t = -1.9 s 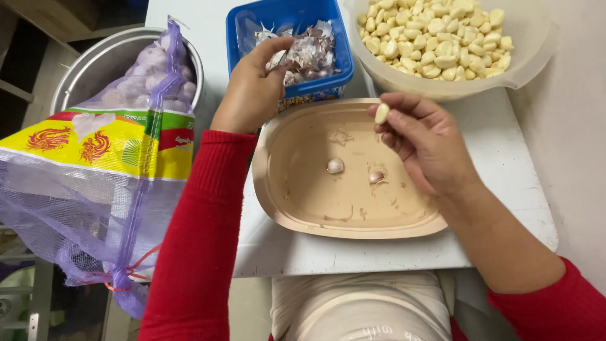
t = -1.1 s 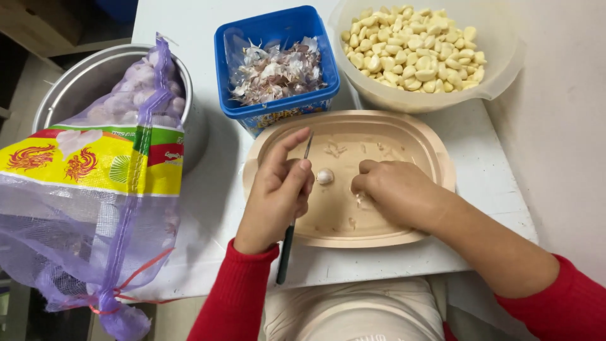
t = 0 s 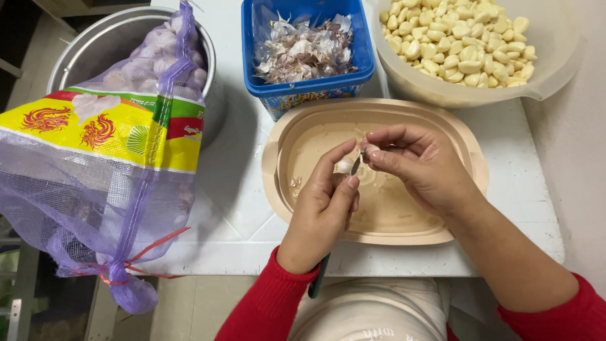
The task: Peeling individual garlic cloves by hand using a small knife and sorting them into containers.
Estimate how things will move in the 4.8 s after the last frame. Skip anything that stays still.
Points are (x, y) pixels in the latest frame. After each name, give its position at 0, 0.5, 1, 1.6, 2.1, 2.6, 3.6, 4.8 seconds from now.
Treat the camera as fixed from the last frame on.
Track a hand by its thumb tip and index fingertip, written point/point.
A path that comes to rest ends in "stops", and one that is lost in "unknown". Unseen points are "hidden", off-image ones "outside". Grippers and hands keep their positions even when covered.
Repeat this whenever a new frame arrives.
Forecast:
small green-handled knife: (333, 227) (340, 228) (347, 226) (354, 224) (350, 224) (344, 226) (347, 224) (336, 219)
left hand: (350, 179)/(354, 143) (353, 180)/(363, 150) (353, 174)/(362, 151) (357, 170)/(361, 152) (356, 166)/(359, 154) (359, 168)/(362, 153) (365, 178)/(370, 147) (350, 166)/(354, 136)
right hand: (370, 155)/(370, 137) (374, 154)/(371, 140) (368, 159)/(370, 143) (371, 157)/(373, 142) (374, 155)/(373, 140) (380, 150)/(377, 141) (384, 145)/(376, 129) (378, 154)/(374, 131)

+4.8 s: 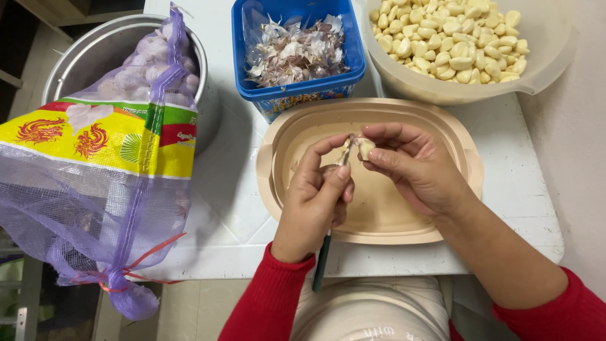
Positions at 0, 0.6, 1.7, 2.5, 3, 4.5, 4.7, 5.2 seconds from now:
small green-handled knife: (330, 220) (337, 226) (344, 230) (337, 226) (337, 227) stops
left hand: (342, 167)/(346, 136) (349, 172)/(356, 143) (362, 183)/(366, 145) (353, 175)/(364, 145) (358, 182)/(366, 145) (355, 181)/(361, 144) (355, 181)/(363, 145) (350, 175)/(358, 145)
right hand: (371, 154)/(366, 131) (368, 153)/(369, 133) (379, 144)/(371, 133) (379, 142)/(373, 133) (378, 147)/(374, 133) (365, 154)/(368, 132) stops

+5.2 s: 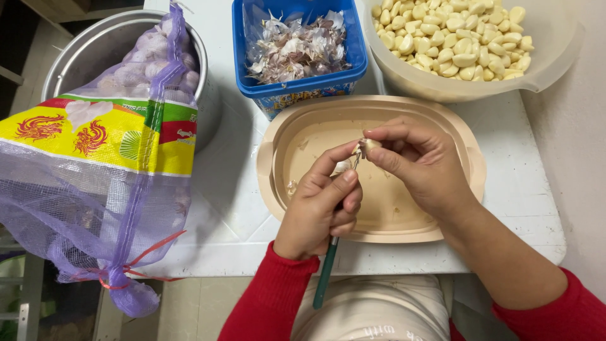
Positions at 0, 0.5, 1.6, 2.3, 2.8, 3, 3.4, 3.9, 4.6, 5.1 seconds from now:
small green-handled knife: (338, 229) (337, 228) (331, 233) (336, 219) (339, 218) (338, 216) (334, 225) (333, 217) (328, 229) (332, 238)
papery garlic skin: hidden hidden hidden hidden hidden hidden hidden hidden (355, 154) (366, 171)
left hand: (351, 173)/(359, 143) (355, 176)/(358, 138) (345, 176)/(356, 146) (351, 169)/(359, 135) (356, 173)/(365, 133) (352, 168)/(363, 132) (350, 167)/(360, 135) (353, 170)/(364, 137) (344, 178)/(355, 149) (352, 188)/(366, 160)
right hand: (365, 151)/(367, 132) (367, 152)/(368, 132) (378, 141)/(368, 126) (383, 138)/(373, 123) (382, 138)/(377, 126) (382, 138)/(377, 127) (384, 135)/(372, 123) (378, 142)/(369, 122) (372, 147)/(370, 123) (374, 141)/(375, 113)

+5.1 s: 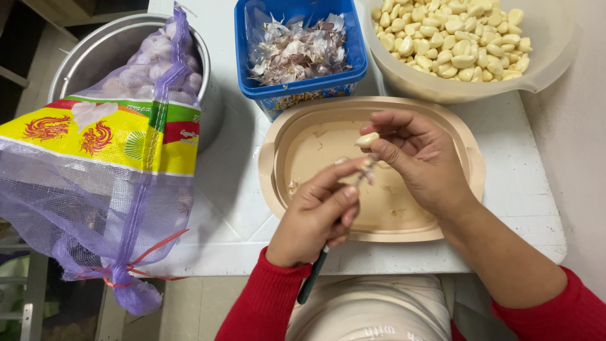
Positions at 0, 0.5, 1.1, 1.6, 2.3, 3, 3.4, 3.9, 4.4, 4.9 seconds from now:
small green-handled knife: (332, 237) (323, 220) (335, 216) (325, 220) (335, 225) (339, 226) (340, 224) (281, 157) (231, 99) (215, 101)
garlic clove: (367, 140) (373, 136) (374, 141) (370, 146) (372, 143) (373, 142) (372, 137) (479, 23) hidden hidden
papery garlic skin: (365, 170) (347, 154) (363, 154) (354, 154) (358, 156) (355, 150) (354, 151) (301, 41) hidden hidden
left hand: (352, 188)/(366, 160) (337, 166)/(346, 132) (352, 172)/(363, 139) (341, 173)/(353, 147) (354, 176)/(361, 139) (349, 170)/(355, 136) (350, 169)/(355, 133) (298, 65)/(300, 19) (280, 63)/(293, 63) (289, 60)/(282, 63)
right hand: (374, 141)/(374, 114) (383, 134)/(371, 120) (379, 140)/(371, 130) (380, 144)/(362, 127) (378, 152)/(371, 131) (375, 149)/(375, 127) (380, 143)/(376, 121) (485, 34)/outside (491, 68)/(445, 80) (498, 0)/outside

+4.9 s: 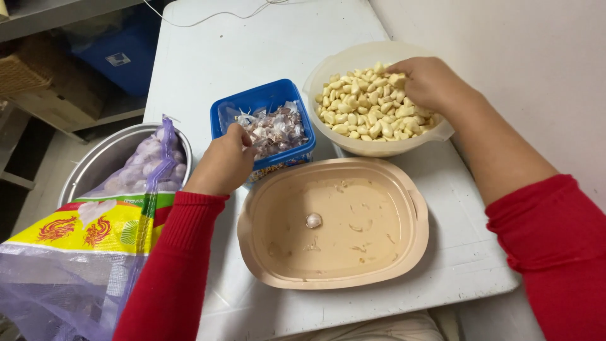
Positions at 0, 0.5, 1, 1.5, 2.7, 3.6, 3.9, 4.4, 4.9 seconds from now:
small green-handled knife: (197, 186) (183, 189) (182, 202) (275, 243) (301, 271) (308, 286) (305, 289) hidden hidden
slender peeled garlic clove: hidden hidden hidden (353, 152) (329, 211) (332, 208) (335, 202) hidden hidden
left hand: (251, 147)/(247, 149) (227, 158)/(244, 132) (234, 147)/(234, 140) (305, 204)/(311, 177) (314, 236)/(318, 209) (313, 236)/(318, 209) (313, 244)/(320, 215) (241, 152)/(246, 130) (246, 171)/(244, 170)
right hand: (398, 83)/(384, 74) (400, 104)/(394, 101) (406, 103)/(393, 97) (356, 155)/(349, 143) (327, 219)/(331, 199) (333, 215)/(336, 191) (335, 208)/(338, 188) (369, 113)/(362, 97) (385, 92)/(375, 96)

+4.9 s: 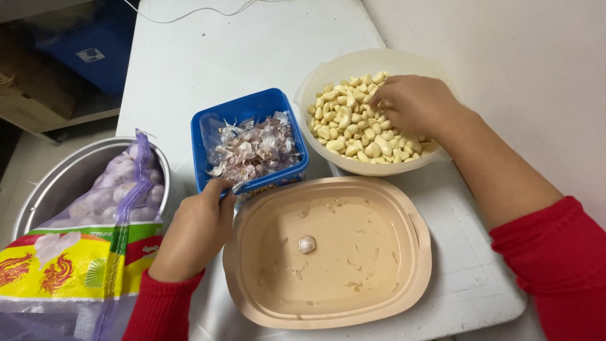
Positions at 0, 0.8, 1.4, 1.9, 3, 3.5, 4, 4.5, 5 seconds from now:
small green-handled knife: hidden (266, 278) (269, 283) (265, 291) (263, 297) (262, 294) (270, 308) (283, 313) (261, 309)
peeled garlic clove: hidden hidden hidden hidden (391, 124) (376, 155) (349, 217) (375, 162) hidden
left hand: (231, 197)/(230, 194) (279, 237)/(275, 208) (278, 242)/(275, 209) (273, 244)/(271, 210) (269, 245)/(266, 210) (265, 244)/(266, 212) (287, 265)/(291, 235) (303, 274)/(305, 238) (256, 257)/(260, 228)
right hand: (384, 108)/(372, 110) (341, 118)/(328, 115) (400, 93)/(390, 84) (418, 113)/(403, 105) (390, 116)/(381, 119) (380, 165)/(375, 146) (352, 232)/(353, 203) (375, 174)/(377, 146) (325, 231)/(305, 221)

